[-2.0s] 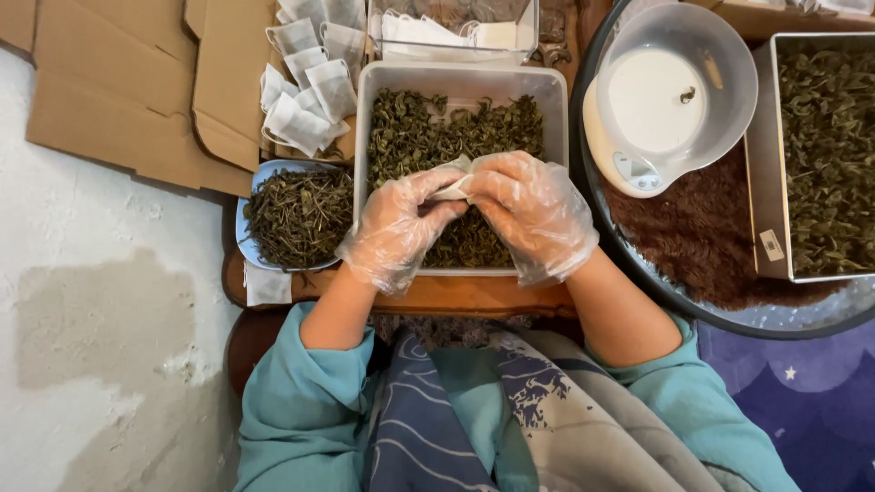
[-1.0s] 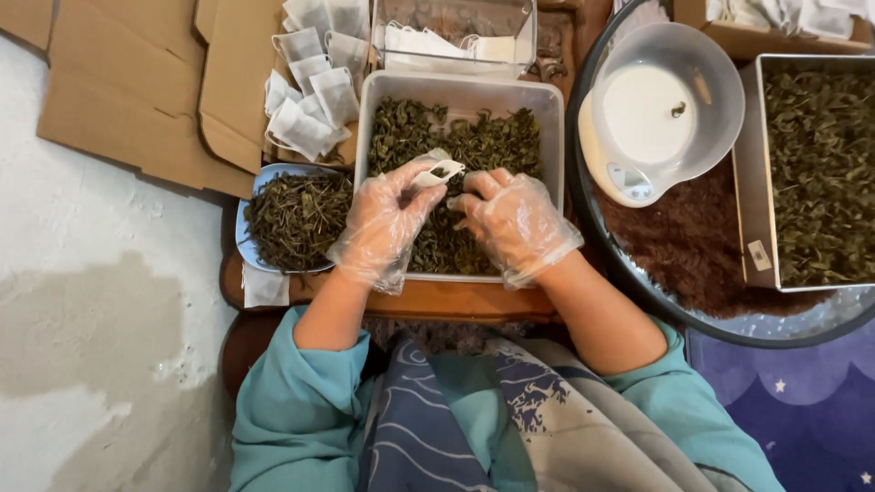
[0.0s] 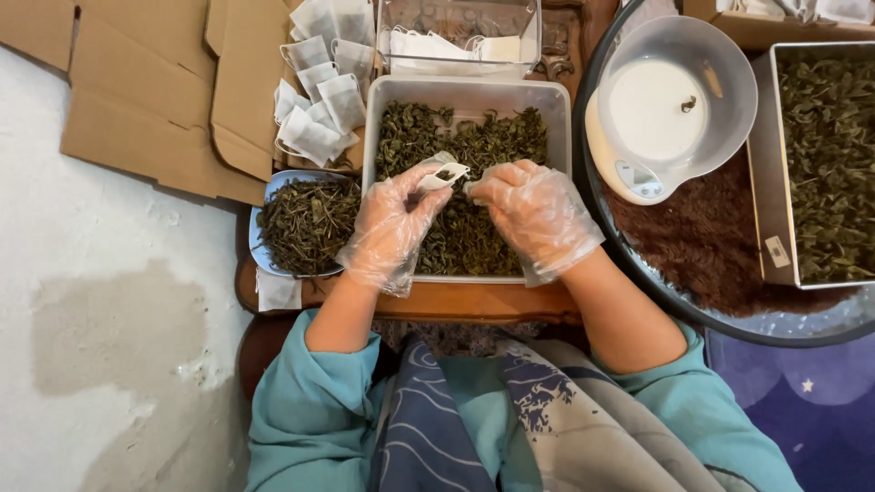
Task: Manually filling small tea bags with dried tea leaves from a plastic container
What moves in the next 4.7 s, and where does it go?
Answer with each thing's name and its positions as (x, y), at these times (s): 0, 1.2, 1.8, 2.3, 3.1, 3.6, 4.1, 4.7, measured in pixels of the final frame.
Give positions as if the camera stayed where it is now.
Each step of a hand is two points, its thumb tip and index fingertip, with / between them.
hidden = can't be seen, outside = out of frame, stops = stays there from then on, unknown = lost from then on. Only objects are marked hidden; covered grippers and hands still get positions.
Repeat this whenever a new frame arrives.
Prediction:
right hand: (473, 192)/(476, 193) (487, 212)/(483, 202) (490, 220)/(490, 198) (489, 237)/(475, 201) (490, 190)/(482, 160) (467, 212)/(465, 195) (472, 226)/(468, 199) (488, 215)/(483, 197)

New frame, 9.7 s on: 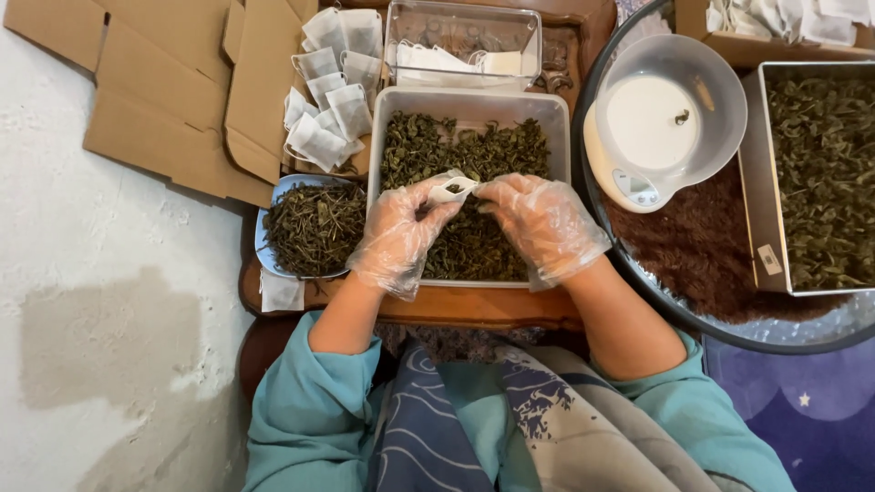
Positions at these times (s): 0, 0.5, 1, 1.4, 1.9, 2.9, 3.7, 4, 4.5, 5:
small white drawstring tea bag: (453, 190) (453, 194) (455, 196) (457, 198) (460, 199) (455, 205) stops
left hand: (467, 198)/(462, 178) (464, 203)/(461, 183) (464, 206)/(460, 187) (459, 211)/(459, 192) (462, 210)/(465, 192) (464, 211)/(464, 193) (469, 213)/(467, 195) stops
right hand: (484, 205)/(482, 196) (497, 193)/(489, 187) (494, 186)/(486, 179) (499, 187)/(492, 180) (501, 180)/(500, 176) (479, 204)/(478, 200) (486, 205)/(478, 201) (478, 206)/(469, 204) stops

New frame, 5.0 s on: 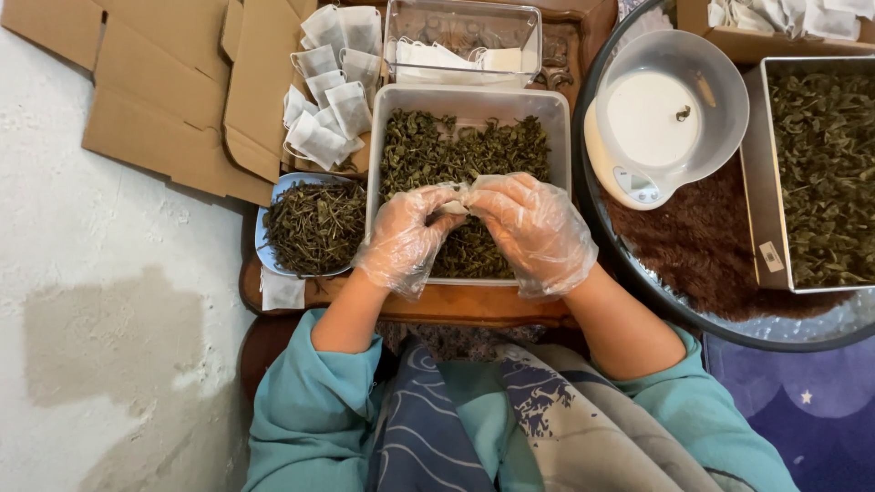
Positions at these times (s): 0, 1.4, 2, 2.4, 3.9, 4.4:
left hand: (467, 210)/(470, 197) (468, 213)/(472, 196) (476, 217)/(472, 198) (483, 220)/(480, 200) (472, 213)/(474, 188) (479, 217)/(476, 196)

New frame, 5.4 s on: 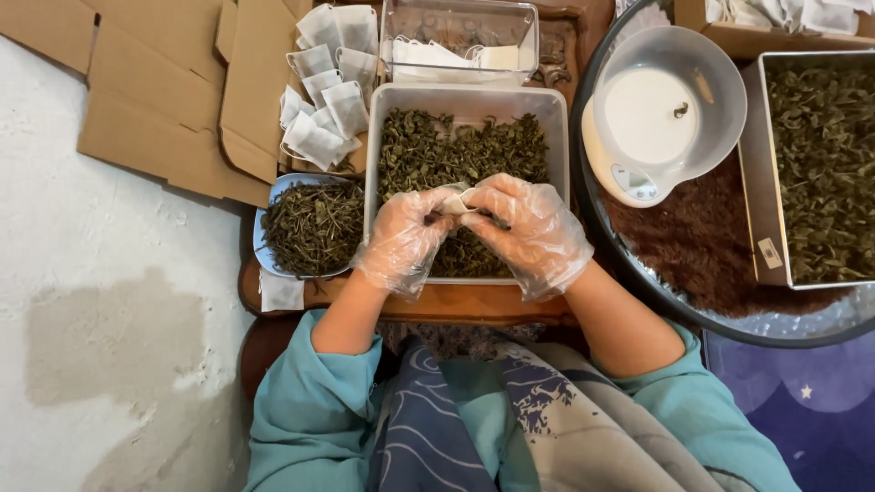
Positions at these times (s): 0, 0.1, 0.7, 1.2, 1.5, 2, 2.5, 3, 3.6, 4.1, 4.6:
right hand: (469, 215)/(464, 202) (468, 215)/(466, 201) (469, 214)/(471, 209) (476, 209)/(474, 200) (468, 212)/(467, 204) (473, 209)/(475, 204) (476, 202)/(479, 199) (477, 194)/(480, 191) (462, 212)/(467, 201) (472, 210)/(472, 191) (462, 211)/(463, 194)

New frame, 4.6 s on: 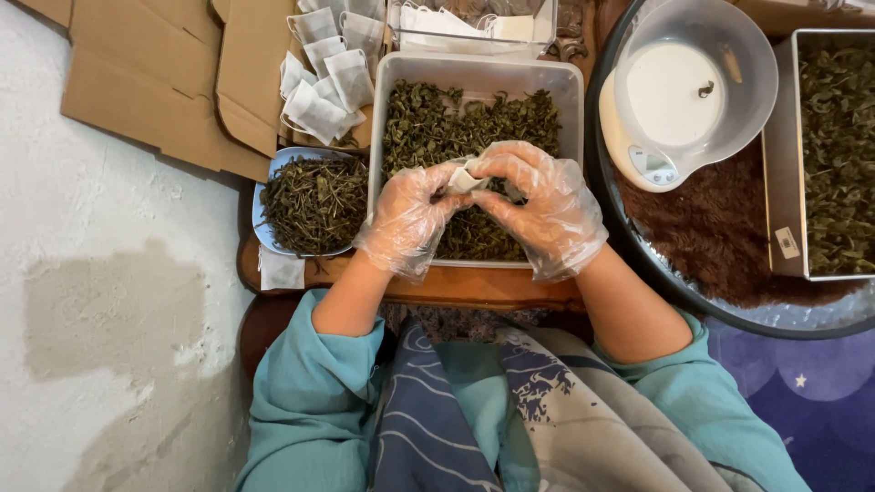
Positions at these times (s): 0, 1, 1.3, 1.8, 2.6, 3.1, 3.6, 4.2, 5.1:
left hand: (486, 193)/(482, 170) (465, 175)/(469, 175) (489, 183)/(475, 166) (489, 189)/(486, 165) (484, 191)/(484, 174) (477, 186)/(479, 165) (484, 186)/(474, 161) (478, 179)/(468, 159) (478, 180)/(469, 163)
right hand: (474, 190)/(475, 172) (490, 187)/(482, 187) (493, 184)/(481, 186) (478, 192)/(478, 188) (479, 192)/(481, 190) (480, 193)/(479, 183) (488, 184)/(486, 177) (503, 177)/(504, 163) (509, 191)/(508, 190)

